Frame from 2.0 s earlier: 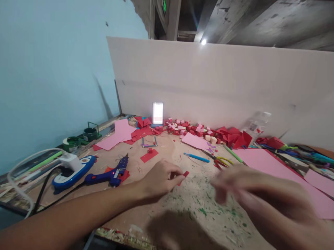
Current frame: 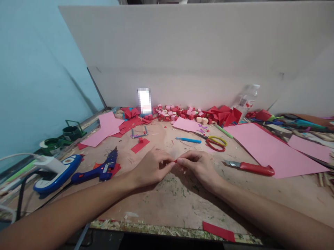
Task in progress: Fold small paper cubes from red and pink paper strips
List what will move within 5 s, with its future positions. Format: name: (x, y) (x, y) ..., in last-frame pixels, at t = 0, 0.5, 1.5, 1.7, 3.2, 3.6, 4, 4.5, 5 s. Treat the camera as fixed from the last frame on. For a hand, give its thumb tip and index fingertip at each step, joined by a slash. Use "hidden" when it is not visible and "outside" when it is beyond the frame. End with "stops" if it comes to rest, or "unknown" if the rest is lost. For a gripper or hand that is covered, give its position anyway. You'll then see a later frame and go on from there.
small folded red paper strip: (175, 161) (177, 155) (177, 161) (179, 161) (175, 163) (175, 164) (175, 166) (177, 169) (178, 168)
left hand: (175, 164)/(174, 171) (174, 159)/(178, 158) (178, 174)/(178, 163) (176, 166)/(180, 161) (174, 160)/(173, 162) (176, 165)/(177, 165) (175, 166)/(177, 168) (174, 162)/(177, 166) (176, 162)/(178, 164)
right hand: (176, 159)/(178, 165) (181, 152)/(180, 154) (179, 157)/(181, 155) (180, 155)/(183, 154) (176, 162)/(178, 163) (176, 162)/(177, 163) (175, 162)/(176, 164) (174, 165)/(174, 167) (175, 164)/(173, 167)

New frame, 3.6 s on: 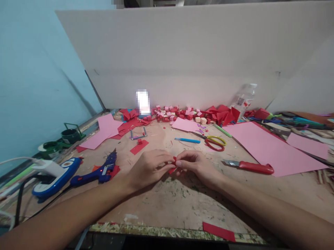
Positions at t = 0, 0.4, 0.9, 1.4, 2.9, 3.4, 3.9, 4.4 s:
small folded red paper strip: (174, 165) (173, 167) (176, 169) (177, 168) (174, 164) (176, 165) (176, 168) (175, 156)
left hand: (175, 166)/(176, 166) (174, 167)/(176, 169) (173, 163)/(175, 166) (174, 163)/(177, 164) (174, 167)/(176, 168) (174, 165)/(175, 166) (176, 167)/(173, 168) (174, 155)/(168, 156)
right hand: (174, 162)/(176, 164) (173, 163)/(175, 165) (172, 166)/(172, 168) (174, 165)/(172, 168) (173, 164)/(175, 169) (174, 165)/(172, 169) (174, 166)/(172, 172) (178, 161)/(173, 150)

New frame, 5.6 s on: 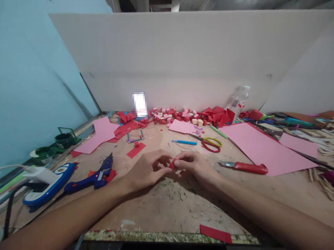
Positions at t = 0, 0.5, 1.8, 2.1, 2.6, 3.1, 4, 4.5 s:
small folded red paper strip: (173, 164) (173, 168) (172, 166) (172, 167) (167, 194) (170, 162) (173, 159) (175, 159)
pink and red paper cube: hidden hidden hidden hidden hidden (152, 158) (160, 157) (166, 159)
left hand: (172, 170)/(175, 166) (172, 168)/(173, 171) (175, 170)/(171, 169) (174, 171)/(170, 168) (168, 178)/(172, 178) (167, 162)/(169, 166) (163, 164)/(166, 159) (170, 162)/(168, 160)
right hand: (172, 163)/(175, 166) (170, 166)/(171, 170) (169, 167)/(171, 169) (171, 165)/(172, 166) (175, 161)/(174, 160) (175, 157)/(175, 159) (177, 161)/(176, 161) (177, 162)/(180, 162)

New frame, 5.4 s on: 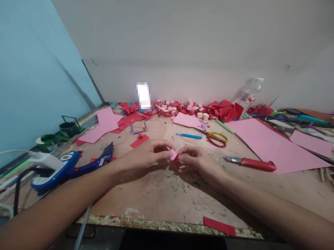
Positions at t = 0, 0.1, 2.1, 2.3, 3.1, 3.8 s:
small folded red paper strip: (176, 160) (177, 160) (172, 164) (170, 167) (161, 174) (161, 172)
blue hot glue gun: (104, 157) (104, 157) (103, 167) (125, 176) (127, 178) (129, 181)
left hand: (177, 156)/(178, 158) (176, 157)/(176, 158) (113, 177)/(115, 168) (140, 185)/(141, 178) unknown
right hand: (176, 158)/(177, 158) (176, 157)/(178, 156) (173, 162)/(175, 161) (171, 165)/(174, 163) (164, 178)/(168, 173) (166, 176)/(170, 171)

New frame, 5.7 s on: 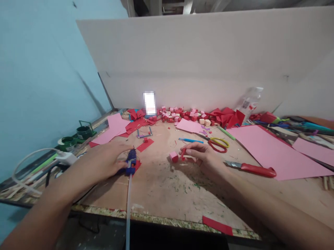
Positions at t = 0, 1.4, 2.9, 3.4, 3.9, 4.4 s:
pink and red paper cube: (174, 157) (179, 147) (181, 150) stops
right hand: (185, 150)/(187, 150) (187, 148)/(188, 148) (187, 152)/(189, 147) (186, 152)/(192, 146) (186, 150)/(184, 148) (184, 153)/(185, 149)

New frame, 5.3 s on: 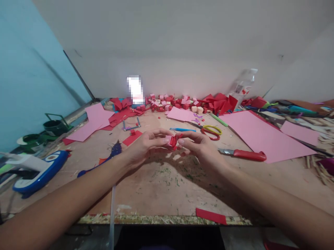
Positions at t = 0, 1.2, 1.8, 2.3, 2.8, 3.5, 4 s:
small folded red paper strip: (174, 142) (167, 143) (167, 143) (170, 143) (169, 141) (175, 138) (174, 137)
pink and red paper cube: (170, 140) (161, 140) (161, 141) (165, 139) (170, 134) stops
left hand: (172, 140)/(172, 136) (162, 143)/(165, 132) (160, 140)/(162, 138) (166, 140)/(168, 137) (170, 135)/(173, 127) (171, 139)/(171, 134) (172, 142)/(171, 134)
right hand: (176, 141)/(176, 139) (181, 141)/(176, 139) (181, 140)/(177, 139) (185, 133)/(183, 133) (170, 146)/(178, 133) (177, 143)/(176, 133) (174, 141)/(178, 129)

